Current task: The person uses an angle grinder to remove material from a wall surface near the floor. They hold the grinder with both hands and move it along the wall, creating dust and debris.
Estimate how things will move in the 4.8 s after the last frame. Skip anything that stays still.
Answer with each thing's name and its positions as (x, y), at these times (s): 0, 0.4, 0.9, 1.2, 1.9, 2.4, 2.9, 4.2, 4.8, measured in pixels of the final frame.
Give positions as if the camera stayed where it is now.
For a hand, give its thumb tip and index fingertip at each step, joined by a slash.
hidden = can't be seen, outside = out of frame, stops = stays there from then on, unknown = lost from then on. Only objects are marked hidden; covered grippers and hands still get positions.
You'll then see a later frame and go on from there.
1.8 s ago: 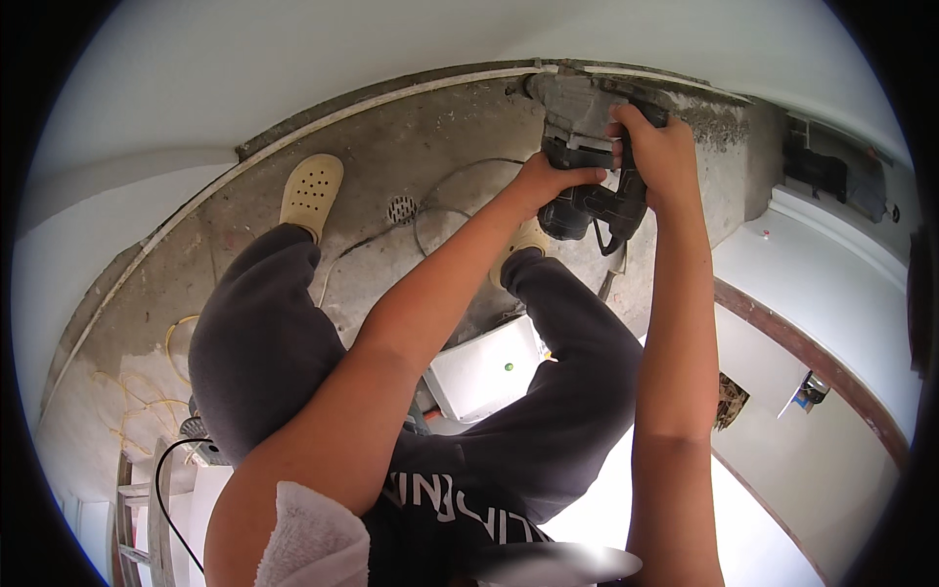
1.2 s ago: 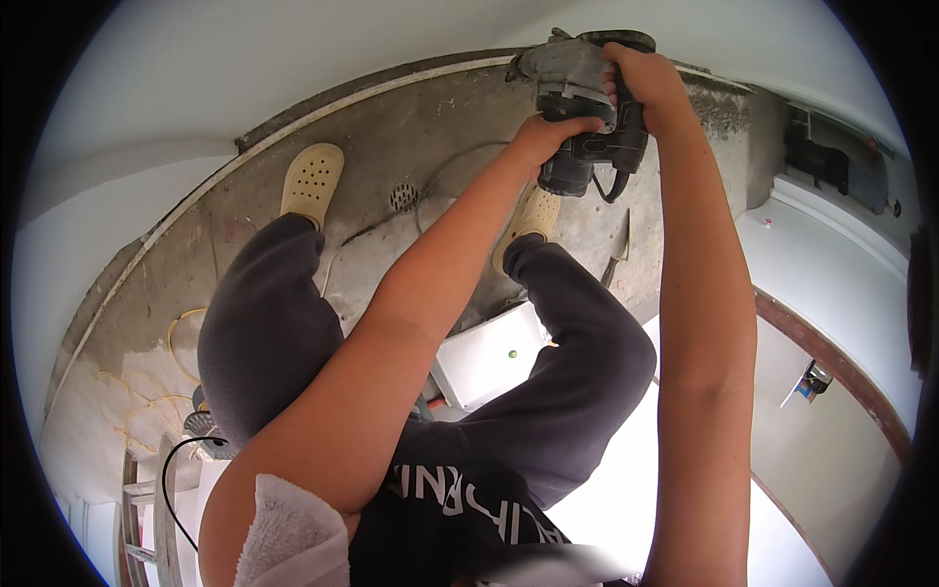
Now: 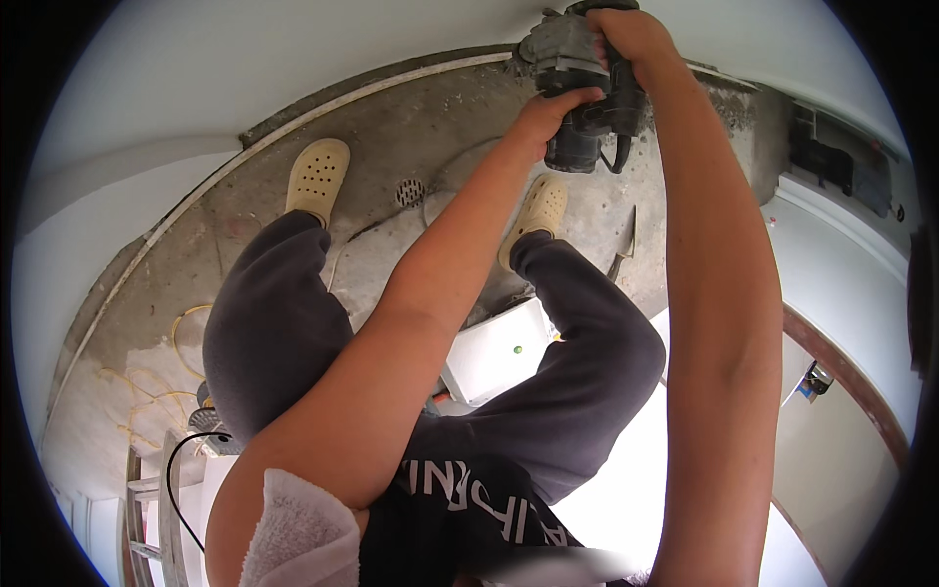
gray and black corded rotary hammer: (575, 73) (571, 88) (585, 109) (630, 157) (590, 132) (579, 109) (583, 89) (612, 112) (605, 97)
left hand: (598, 95)/(592, 100) (590, 111)/(583, 112) (600, 135)/(590, 130) (639, 198)/(619, 180) (608, 170)/(598, 158) (593, 135)/(588, 129) (600, 104)/(596, 106) (632, 145)/(616, 136) (621, 126)/(607, 120)
right hand: (590, 26)/(592, 36) (592, 46)/(595, 58) (619, 78)/(617, 89) (685, 152)/(676, 157) (627, 109)/(624, 127) (595, 62)/(598, 85) (605, 34)/(605, 47) (656, 76)/(652, 85) (637, 52)/(639, 62)

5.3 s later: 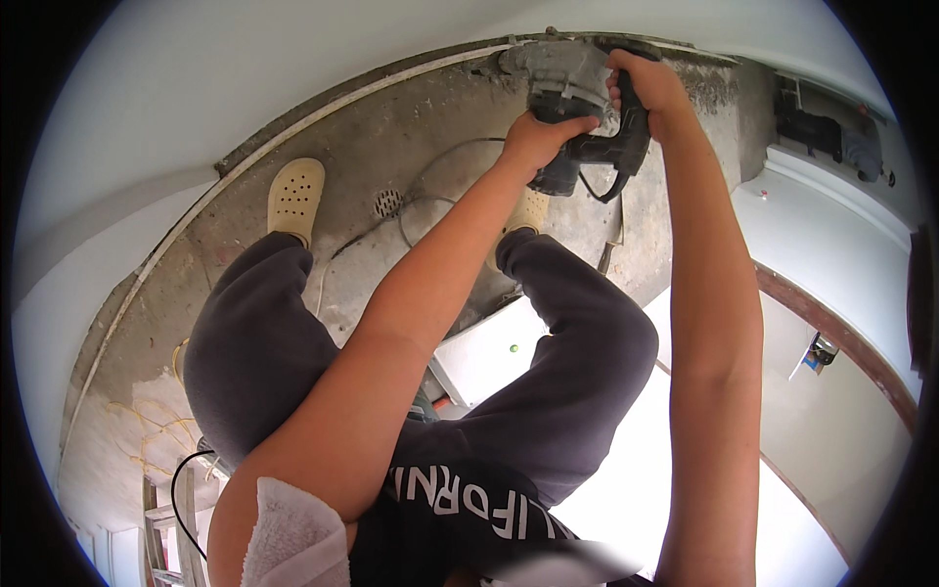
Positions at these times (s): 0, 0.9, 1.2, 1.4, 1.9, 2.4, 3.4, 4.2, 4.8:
gray and black corded rotary hammer: (574, 94) (565, 105) (558, 104) (540, 99) (595, 134) (585, 144) (565, 108) (557, 95) (548, 87)
left hand: (592, 127)/(572, 120) (582, 135)/(568, 128) (576, 130)/(563, 125) (557, 123)/(551, 119) (606, 165)/(585, 152) (601, 180)/(579, 169) (589, 133)/(574, 127) (581, 120)/(574, 117) (573, 110)/(565, 110)
right hand: (607, 62)/(607, 74) (601, 75)/(601, 86) (595, 71)/(590, 81) (566, 57)/(564, 71) (646, 115)/(640, 124) (636, 119)/(631, 128) (592, 67)/(592, 79) (575, 51)/(579, 60) (562, 38)/(567, 51)

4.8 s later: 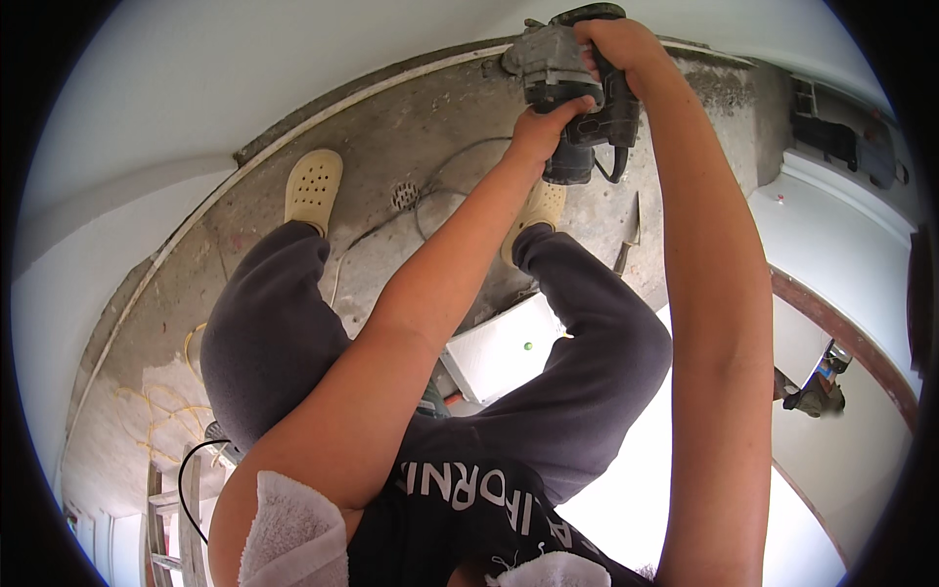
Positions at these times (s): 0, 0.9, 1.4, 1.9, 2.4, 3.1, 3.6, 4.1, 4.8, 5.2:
gray and black corded rotary hammer: (565, 82) (592, 66) (591, 102) (556, 97) (544, 95) (542, 55) (543, 57) (536, 67) (609, 125) (576, 124)
left hand: (589, 105)/(582, 105) (619, 90)/(607, 84) (612, 133)/(600, 120) (587, 124)/(579, 114) (578, 116)/(568, 108) (571, 67)/(563, 65) (571, 71)/(563, 70) (557, 77)/(552, 79) (638, 157)/(594, 141) (597, 155)/(577, 143)
right hand: (578, 34)/(584, 47) (624, 15)/(627, 28) (629, 57)/(631, 67) (575, 51)/(584, 66) (551, 55)/(569, 80) outside/(548, 10) (535, 3)/(552, 19) (535, 20)/(551, 34) (659, 86)/(658, 92) (607, 83)/(608, 98)

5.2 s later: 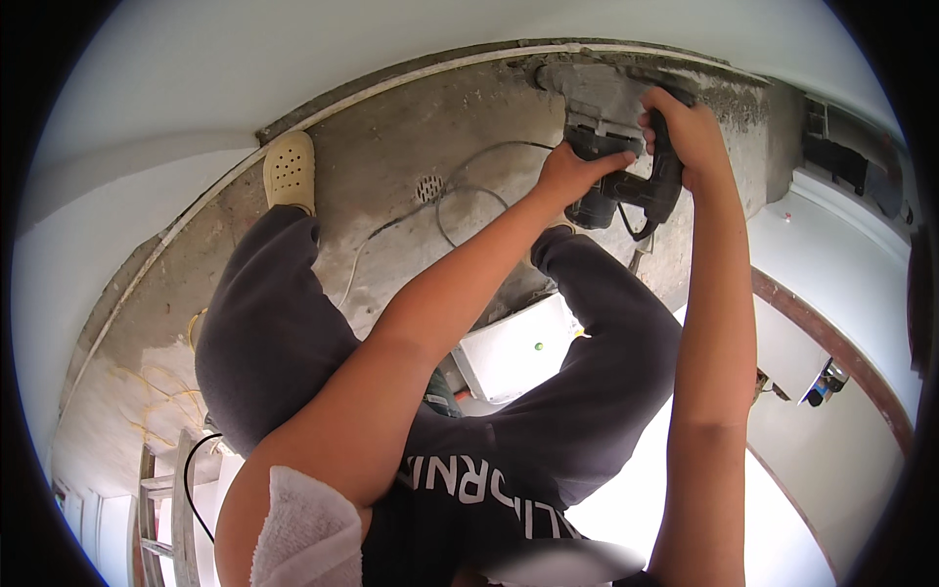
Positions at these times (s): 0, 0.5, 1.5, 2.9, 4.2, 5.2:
gray and black corded rotary hammer: (607, 132) (591, 96) (578, 76) (545, 115) (574, 75) (565, 71)
left hand: (625, 164)/(604, 150) (602, 120)/(602, 120) (589, 90)/(598, 101) (561, 123)/(561, 121) (592, 90)/(592, 92) (581, 88)/(582, 88)
right hand: (644, 96)/(642, 110) (604, 48)/(611, 64) (583, 17)/(589, 32) (563, 58)/(571, 80) (583, 17)/(596, 39) (577, 26)/(592, 35)

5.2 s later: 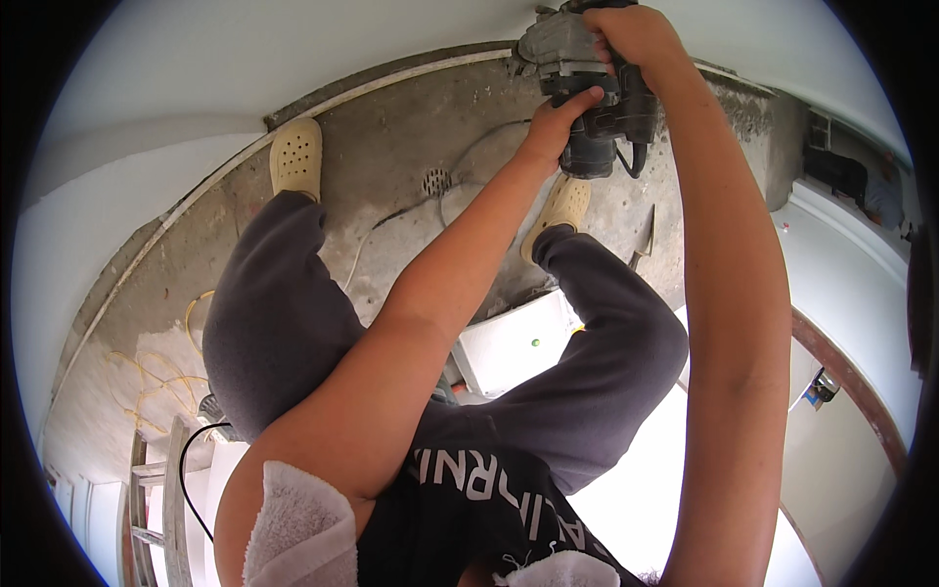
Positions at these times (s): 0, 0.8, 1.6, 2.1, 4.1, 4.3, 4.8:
gray and black corded rotary hammer: (580, 73) (574, 81) (557, 85) (572, 100) (573, 81) (570, 81) (573, 97)
left hand: (595, 91)/(594, 91) (591, 101)/(591, 101) (566, 96)/(574, 98) (577, 128)/(539, 127) (289, 200)/(259, 196) (289, 199)/(263, 198) (466, 212)/(424, 183)
right hand: (594, 30)/(608, 40) (593, 35)/(603, 57) (561, 39)/(574, 50) (591, 57)/(593, 79) (596, 38)/(586, 45) (591, 39)/(580, 46) (599, 59)/(594, 73)

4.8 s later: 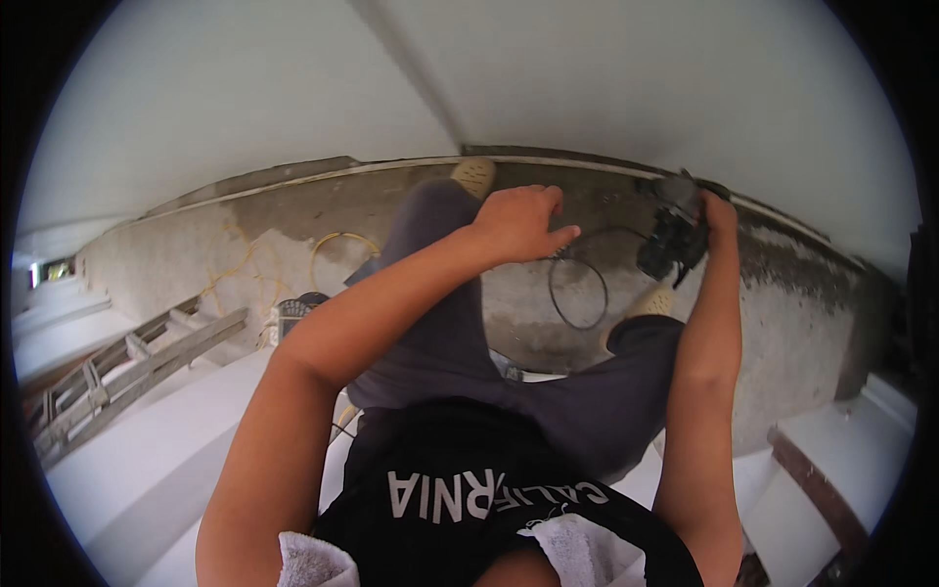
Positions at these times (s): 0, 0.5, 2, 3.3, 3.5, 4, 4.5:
gray and black corded rotary hammer: (676, 222) (677, 218) (687, 246) (694, 197) (685, 205) (653, 238) (681, 239)
left hand: (570, 235)/(552, 211) (612, 323)/(617, 318) (686, 279)/(642, 287) (698, 212)/(692, 230) (686, 219)/(690, 238) (642, 244)/(638, 246) (690, 268)/(685, 261)
right hand: (701, 192)/(696, 205) (696, 186)/(694, 198) (711, 226)/(712, 234) (712, 160)/(714, 166) (692, 186)/(694, 185) (683, 210)/(676, 218) (721, 218)/(713, 225)

